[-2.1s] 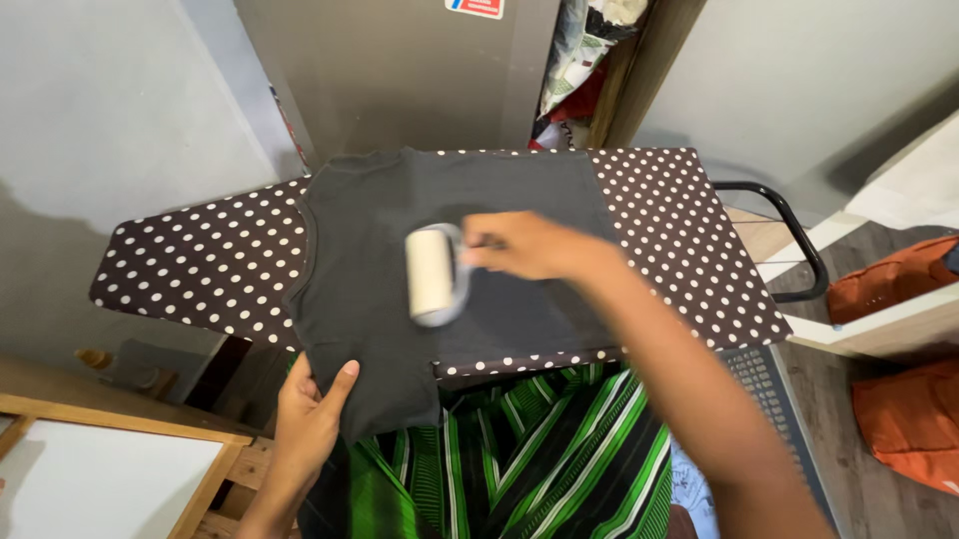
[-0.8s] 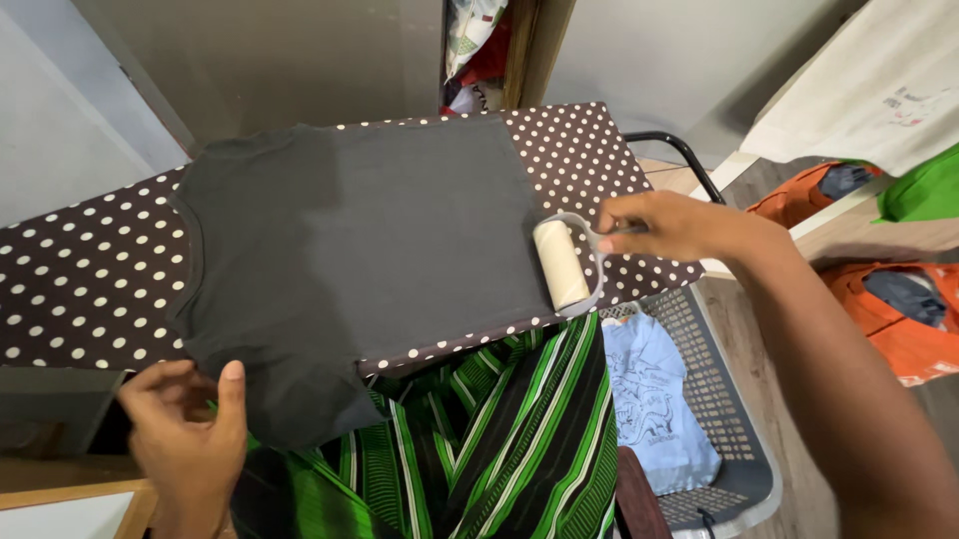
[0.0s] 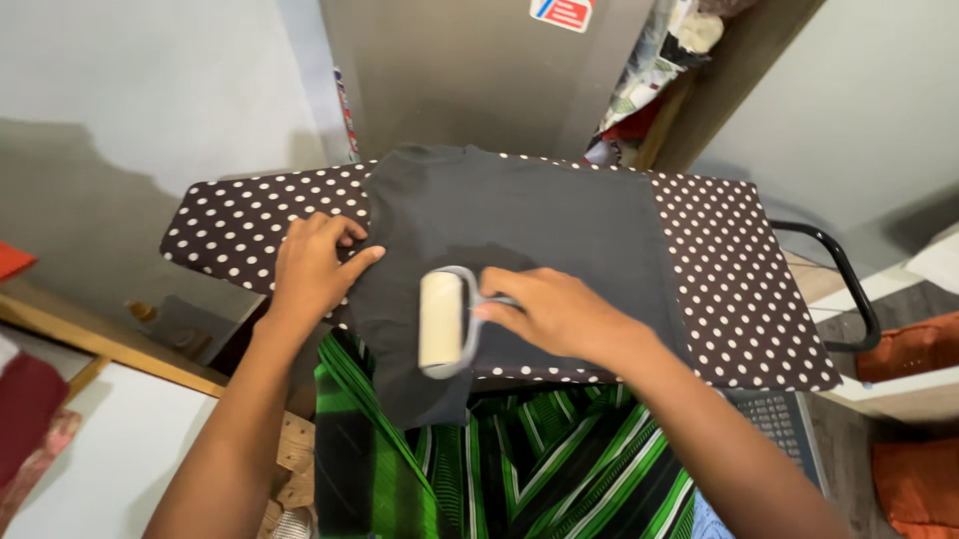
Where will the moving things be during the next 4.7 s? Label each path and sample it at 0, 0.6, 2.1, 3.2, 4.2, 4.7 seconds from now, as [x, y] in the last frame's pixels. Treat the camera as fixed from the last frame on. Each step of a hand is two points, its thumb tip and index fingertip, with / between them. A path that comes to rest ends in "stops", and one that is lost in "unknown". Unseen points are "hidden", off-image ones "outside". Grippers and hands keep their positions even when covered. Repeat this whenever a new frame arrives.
lint roller with grey handle: [462, 316] [438, 259] [534, 277] [360, 277] [397, 174] [391, 178]
left hand: [379, 252]/[358, 239] [391, 344]/[365, 377] [379, 352]/[386, 363] [375, 360]/[382, 363] [317, 157]/[326, 177] [322, 161]/[335, 181]
right hand: [479, 312]/[490, 299] [457, 251]/[459, 235] [558, 280]/[559, 262] [377, 276]/[387, 259] [411, 165]/[420, 155] [402, 166]/[410, 156]

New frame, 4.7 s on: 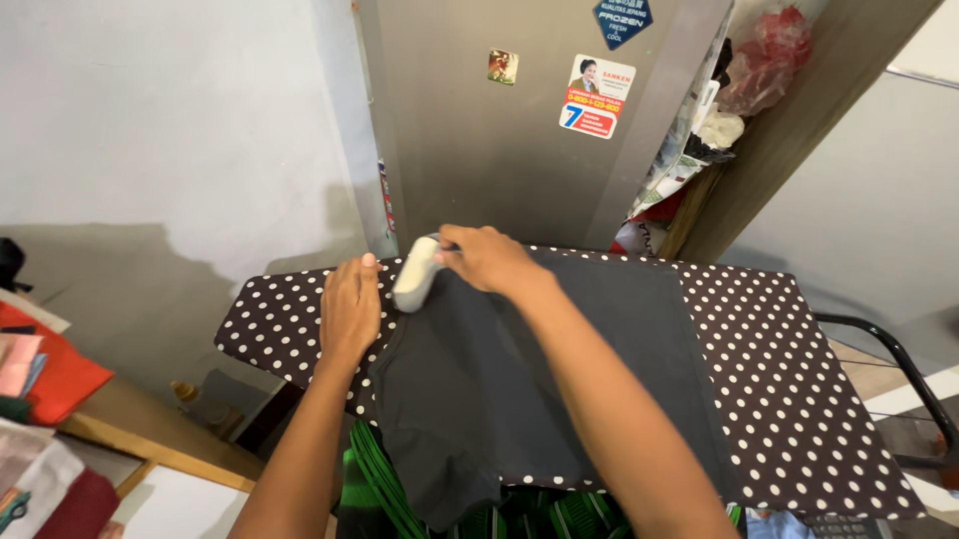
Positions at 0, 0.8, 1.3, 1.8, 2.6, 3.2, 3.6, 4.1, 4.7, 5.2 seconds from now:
lint roller with grey handle: [429, 268] [693, 326] [534, 306] [713, 340] [554, 275] [657, 292] [643, 289] [788, 352] [803, 353] [803, 353]
left hand: [367, 256]/[377, 270] [410, 287]/[391, 280] [411, 290]/[397, 266] [445, 308]/[435, 280] [447, 281]/[425, 272] [521, 287]/[518, 255] [530, 303]/[518, 253] [609, 447]/[610, 374] [454, 440]/[447, 397] [417, 415]/[425, 446]
right hand: [440, 258]/[447, 247] [718, 320]/[713, 319] [548, 296]/[553, 291] [740, 336]/[733, 335] [568, 264]/[572, 260] [675, 282]/[676, 285] [660, 279]/[665, 280] [815, 356]/[815, 361] [784, 368]/[826, 353] [658, 470]/[670, 395]

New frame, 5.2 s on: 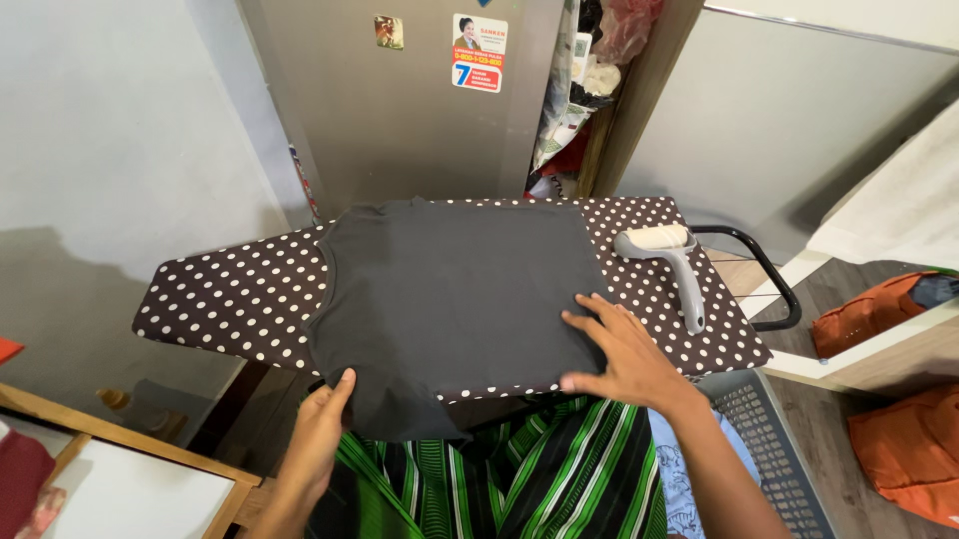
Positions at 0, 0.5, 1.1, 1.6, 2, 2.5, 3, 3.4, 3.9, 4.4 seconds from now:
dark grey dinosaur T-shirt: [457, 304] [448, 325] [423, 339] [434, 328] [424, 322] [437, 325] [439, 322] [435, 315] [436, 312] [458, 310]
left hand: [349, 374]/[361, 402] [309, 400]/[315, 406] [280, 210]/[301, 234] [360, 206]/[358, 217] [295, 378]/[277, 378] [308, 372]/[295, 349] [349, 414]/[330, 341] [323, 361]/[331, 353] [296, 357]/[348, 348] [356, 303]/[406, 307]
right hand: [565, 379]/[569, 315] [605, 385]/[573, 361] [578, 258]/[549, 240] [449, 295]/[473, 273] [437, 246]/[425, 220] [404, 181]/[428, 169] [392, 252]/[394, 224] [396, 241]/[395, 214] [573, 336]/[595, 354] [556, 315]/[560, 285]

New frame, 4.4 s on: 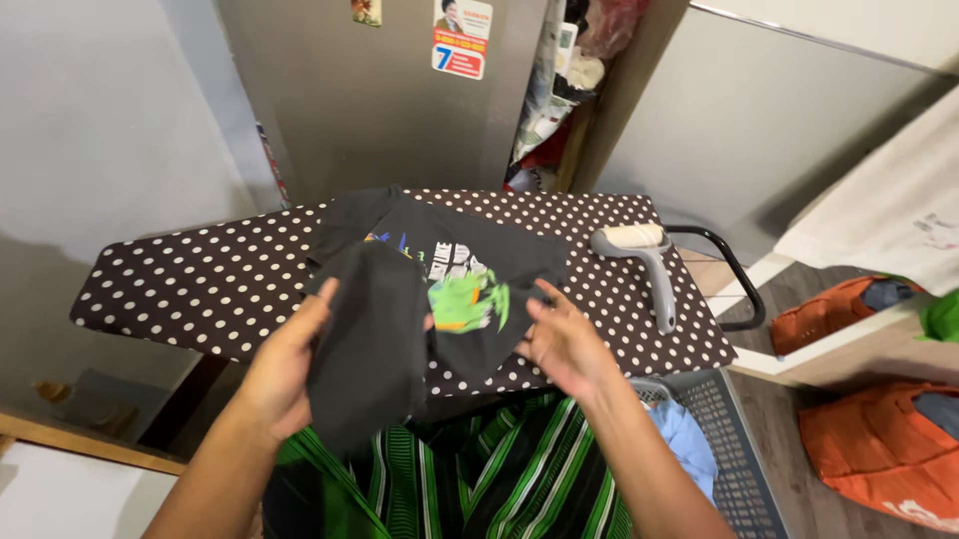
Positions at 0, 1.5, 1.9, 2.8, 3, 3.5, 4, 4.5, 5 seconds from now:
dark grey dinosaur T-shirt: [432, 299] [472, 290] [459, 276] [451, 275] [455, 282] [464, 293] [454, 295] [444, 294] [439, 289]
left hand: [324, 292]/[378, 297] [359, 133]/[361, 140] [380, 135]/[344, 93] [385, 386]/[369, 379] [365, 383]/[355, 358] [345, 210]/[321, 219] [352, 208]/[351, 191] [343, 192]/[319, 205] [330, 169]/[328, 151]
right hand: [532, 305]/[535, 275] [580, 177]/[583, 167] [545, 174]/[562, 141] [601, 283]/[613, 279] [606, 310]/[603, 292] [576, 283]/[590, 251] [515, 224]/[537, 197] [509, 222]/[531, 194] [511, 218]/[532, 190]

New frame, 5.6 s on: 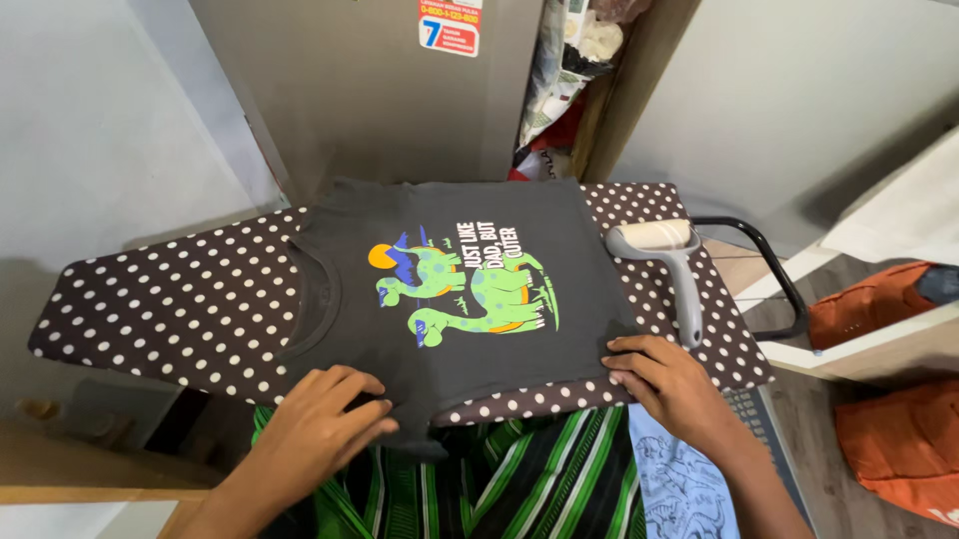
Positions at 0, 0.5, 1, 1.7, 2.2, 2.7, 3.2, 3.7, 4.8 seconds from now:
dark grey dinosaur T-shirt: [450, 296] [453, 308] [457, 309] [457, 309] [457, 309] [459, 316] [458, 318] [454, 318] [457, 310]
left hand: [394, 429]/[383, 412] [405, 433]/[379, 403] [460, 244]/[430, 198] [399, 270]/[355, 219] [363, 255]/[312, 215] [328, 218]/[306, 210] [325, 210]/[305, 193] [315, 220]/[295, 208] [375, 293]/[301, 234]
right hand: [613, 377]/[606, 360] [609, 385]/[614, 354] [522, 223]/[544, 189] [522, 220]/[548, 187] [497, 216]/[512, 173] [355, 267]/[350, 223] [339, 270]/[345, 217] [375, 237]/[400, 202] [353, 260]/[368, 213]

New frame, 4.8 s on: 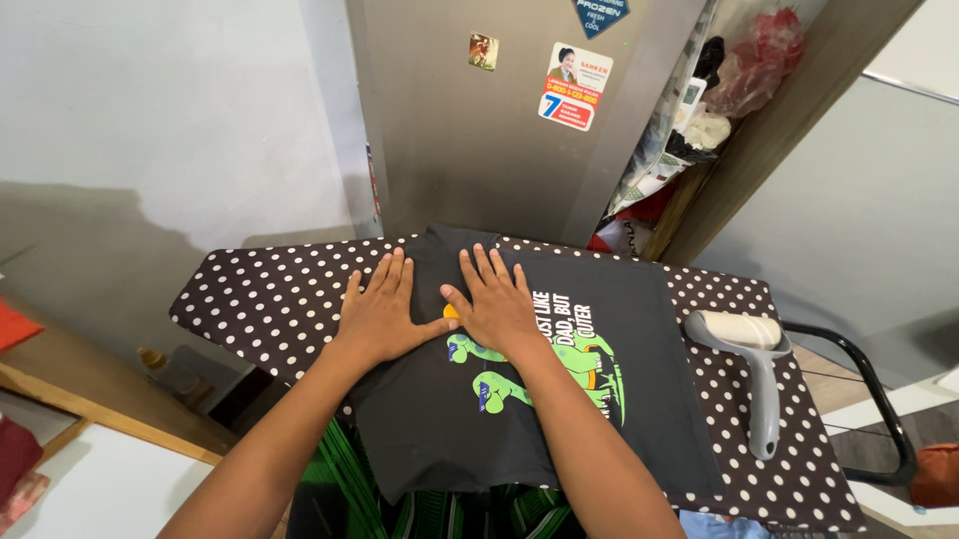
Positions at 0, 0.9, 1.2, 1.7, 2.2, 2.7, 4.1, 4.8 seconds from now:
lint roller with grey handle: [752, 352] [752, 352] [752, 352] [752, 352] [752, 352] [752, 352] [655, 287] [659, 288]
left hand: [456, 327]/[403, 259] [546, 300]/[526, 248] [549, 303]/[534, 254] [547, 303]/[532, 252] [616, 516]/[660, 453] outside/[639, 476] [491, 245]/[491, 243] [485, 247]/[485, 244]
right hand: [443, 292]/[464, 253] [622, 299]/[651, 275] [619, 300]/[651, 272] [657, 432]/[676, 378] [681, 516]/[695, 459] [703, 510]/[704, 461] [672, 271]/[696, 279] [667, 271]/[684, 267]

